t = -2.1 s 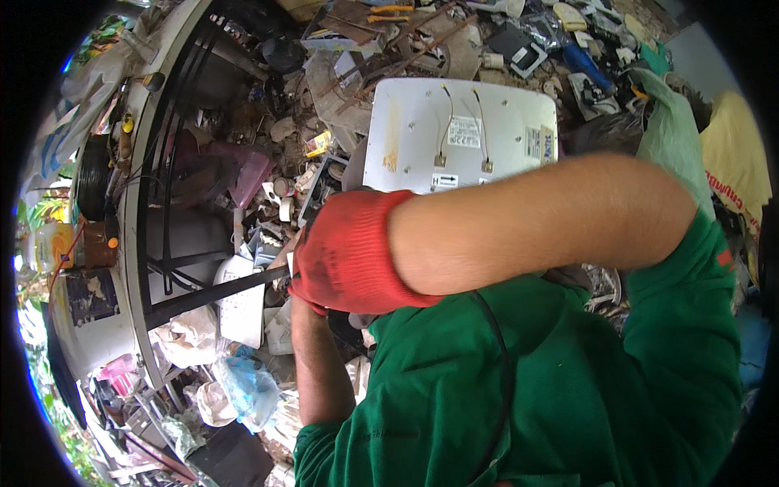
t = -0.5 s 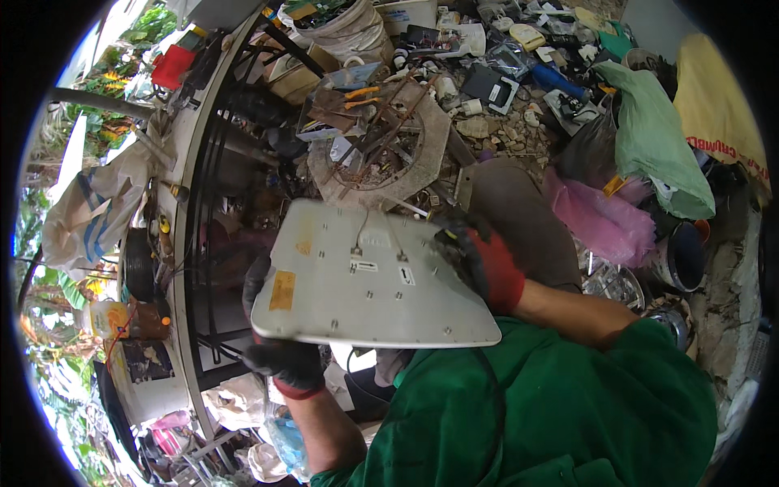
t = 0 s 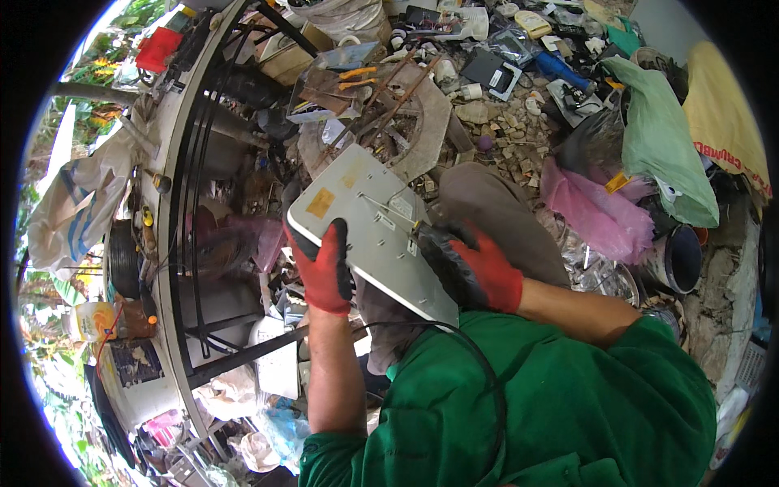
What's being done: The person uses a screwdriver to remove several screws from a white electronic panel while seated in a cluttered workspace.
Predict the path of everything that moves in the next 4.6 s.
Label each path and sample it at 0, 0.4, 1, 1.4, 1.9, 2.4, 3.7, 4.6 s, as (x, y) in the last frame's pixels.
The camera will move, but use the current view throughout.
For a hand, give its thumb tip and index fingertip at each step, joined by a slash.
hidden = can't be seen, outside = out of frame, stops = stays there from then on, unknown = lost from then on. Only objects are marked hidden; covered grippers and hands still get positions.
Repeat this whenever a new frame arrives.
white square electronic panel: (375, 237) (380, 231) (408, 208) (399, 210) (407, 206) (406, 203) (405, 197) (406, 183)
black and yellow screwdriver: (421, 228) (433, 223) (450, 219) (444, 231) (451, 201) (445, 192) (430, 191) (460, 185)
left hand: (333, 226)/(303, 200) (349, 228)/(311, 189) (382, 200)/(357, 170) (376, 208)/(354, 179) (383, 202)/(357, 170) (381, 197)/(360, 172) (393, 203)/(368, 174) (401, 205)/(407, 192)
right hand: (449, 243)/(439, 230) (473, 247)/(453, 216) (482, 246)/(470, 199) (481, 256)/(466, 214) (483, 203)/(472, 202) (488, 212)/(458, 199) (474, 195)/(458, 180) (526, 208)/(484, 168)

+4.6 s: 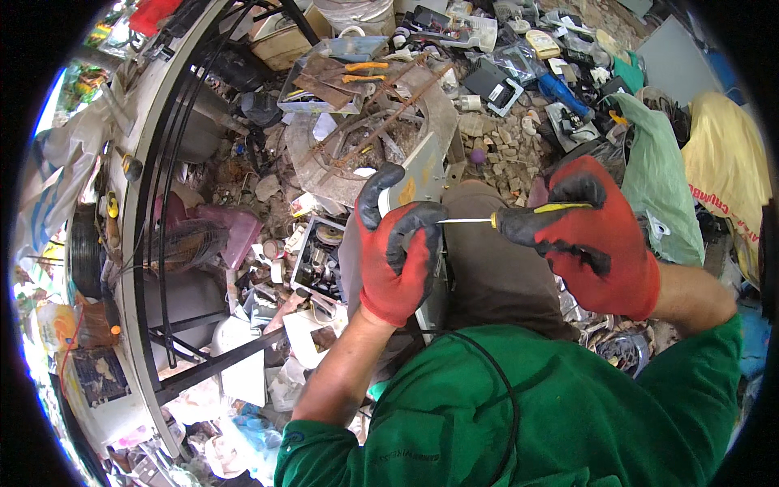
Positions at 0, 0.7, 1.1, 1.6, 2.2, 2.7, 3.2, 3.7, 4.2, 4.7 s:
white square electronic panel: (421, 201) (406, 232) (405, 228) stops
black and yellow screwdriver: (499, 220) (476, 246) (471, 247) (469, 244) (472, 239) (482, 235) (476, 238) (477, 236) stops
left hand: (418, 227)/(425, 213) (386, 240)/(339, 203) (385, 238)/(338, 201) (387, 240)/(338, 202) (389, 239)/(340, 200) (395, 237)/(349, 200) (396, 238)/(345, 201) (396, 239)/(345, 201) (394, 241)/(339, 201) (396, 240)/(338, 199)
right hand: (559, 253)/(534, 210) (543, 264)/(525, 220) (541, 266)/(528, 221) (542, 256)/(520, 208) (542, 256)/(523, 210) (544, 252)/(532, 202) (542, 248)/(522, 203) (544, 255)/(528, 211) (541, 246)/(525, 198) (540, 246)/(526, 193)

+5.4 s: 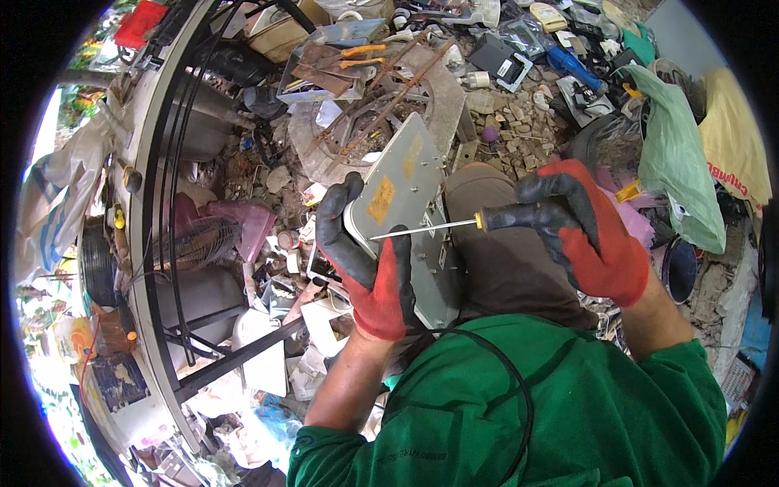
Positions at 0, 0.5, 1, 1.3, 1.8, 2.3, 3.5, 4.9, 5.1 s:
white square electronic panel: (410, 214) (411, 212) (411, 210) (411, 209) (403, 212) (406, 210) (389, 237) (389, 237) (401, 231)
black and yellow screwdriver: (481, 220) (485, 214) (485, 213) (487, 210) (477, 209) (482, 205) (490, 203) (509, 254) (501, 286)
left hand: (399, 230)/(333, 192) (398, 230)/(333, 193) (400, 230)/(337, 190) (399, 232)/(338, 190) (395, 230)/(332, 193) (395, 228)/(336, 190) (357, 257)/(354, 232) (298, 336)/(241, 308) (422, 303)/(337, 246)
right hand: (562, 237)/(536, 185) (562, 223)/(537, 173) (560, 226)/(542, 170) (561, 225)/(539, 165) (552, 221)/(525, 165) (551, 217)/(529, 162) (557, 229)/(555, 213) (561, 280)/(540, 236) (543, 312)/(525, 269)

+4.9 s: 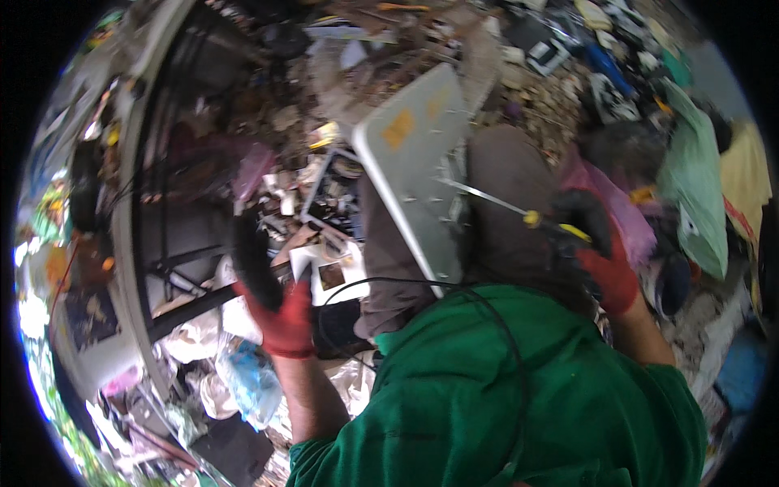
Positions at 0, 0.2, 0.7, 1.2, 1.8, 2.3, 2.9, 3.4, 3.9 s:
white square electronic panel: (417, 170) (432, 165) (429, 161) (428, 157) (430, 156) (423, 157) (431, 155) (425, 150) (421, 149)
black and yellow screwdriver: (532, 219) (519, 249) (510, 243) (500, 229) (507, 203) (489, 223) (514, 208) (513, 221) (515, 220)
left hand: (289, 270)/(230, 231) (434, 253)/(352, 175) (426, 233)/(354, 183) (410, 208)/(358, 160) (407, 210)/(354, 171) (401, 212)/(351, 176) (434, 224)/(366, 179) (432, 229)/(433, 198) (437, 225)/(446, 202)
right hand: (582, 255)/(564, 208) (557, 286)/(547, 237) (544, 277)/(539, 232) (540, 259)/(526, 213) (553, 197)/(523, 207) (553, 265)/(514, 233) (549, 238)/(516, 209) (558, 237)/(526, 236) (583, 265)/(536, 217)

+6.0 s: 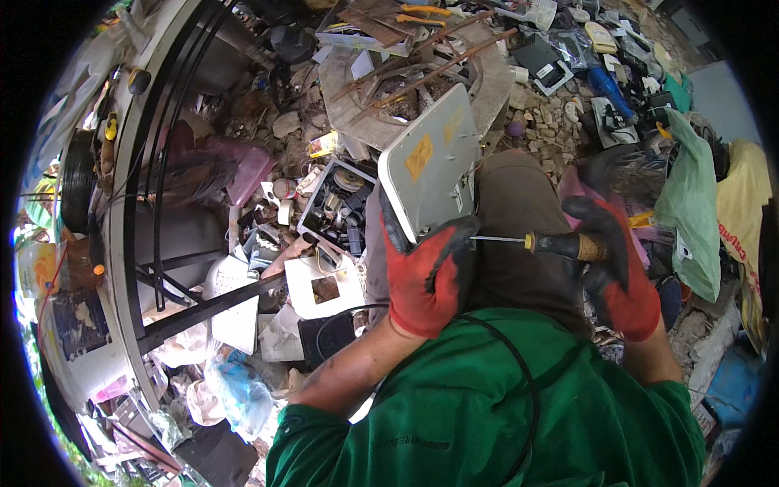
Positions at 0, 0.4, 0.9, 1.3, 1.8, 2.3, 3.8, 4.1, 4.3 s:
black and yellow screwdriver: (529, 242) (527, 232) (520, 247) (518, 237) (517, 236) (511, 247) (508, 228) (509, 235) (506, 229)
left hand: (447, 256)/(455, 226) (443, 250)/(367, 202) (429, 247)/(359, 205) (422, 245)/(356, 201) (418, 253)/(359, 202) (405, 254)/(334, 194) (399, 256)/(366, 216) (400, 254)/(376, 220) (396, 252)/(380, 220)
right hand: (593, 275)/(586, 226) (590, 263)/(581, 216) (587, 280)/(579, 233) (580, 272)/(580, 221) (583, 271)/(580, 218) (573, 283)/(570, 235) (572, 253)/(560, 206) (570, 265)/(572, 223) (577, 262)/(564, 207)

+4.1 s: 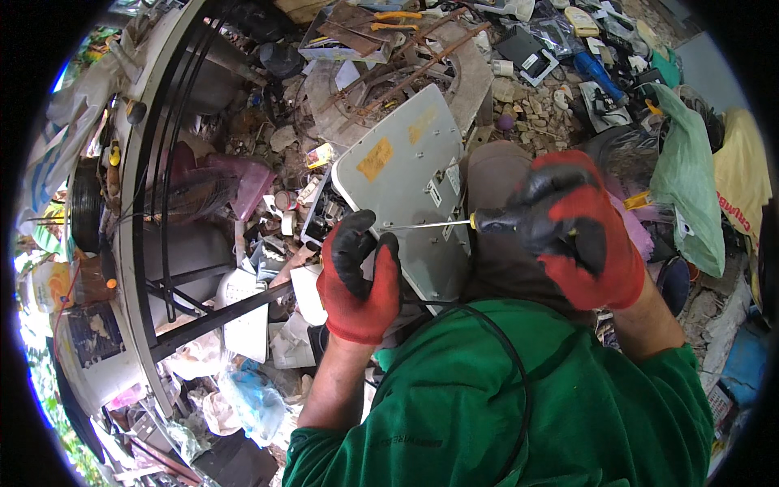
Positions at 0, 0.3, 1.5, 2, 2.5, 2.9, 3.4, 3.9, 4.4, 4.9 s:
black and yellow screwdriver: (475, 220) (477, 216) (500, 204) (495, 205) (496, 204) (493, 218) (499, 277) (492, 276) (493, 269) (493, 265)
left hand: (385, 251)/(360, 220) (382, 249)/(363, 220) (380, 237)/(379, 222) (201, 253)/(191, 236) (111, 298)/(107, 289) (190, 301)/(152, 280) (420, 263)/(384, 223) (412, 261)/(388, 231) (410, 262)/(377, 227) (429, 284)/(408, 239)
right hand: (545, 245)/(532, 201) (556, 242)/(531, 188) (538, 224)/(534, 207) (533, 216)/(520, 204) (535, 221)/(523, 200) (532, 246)/(517, 211) (536, 307)/(524, 262) (530, 304)/(516, 263) (534, 287)/(516, 260) (517, 273)/(507, 278)

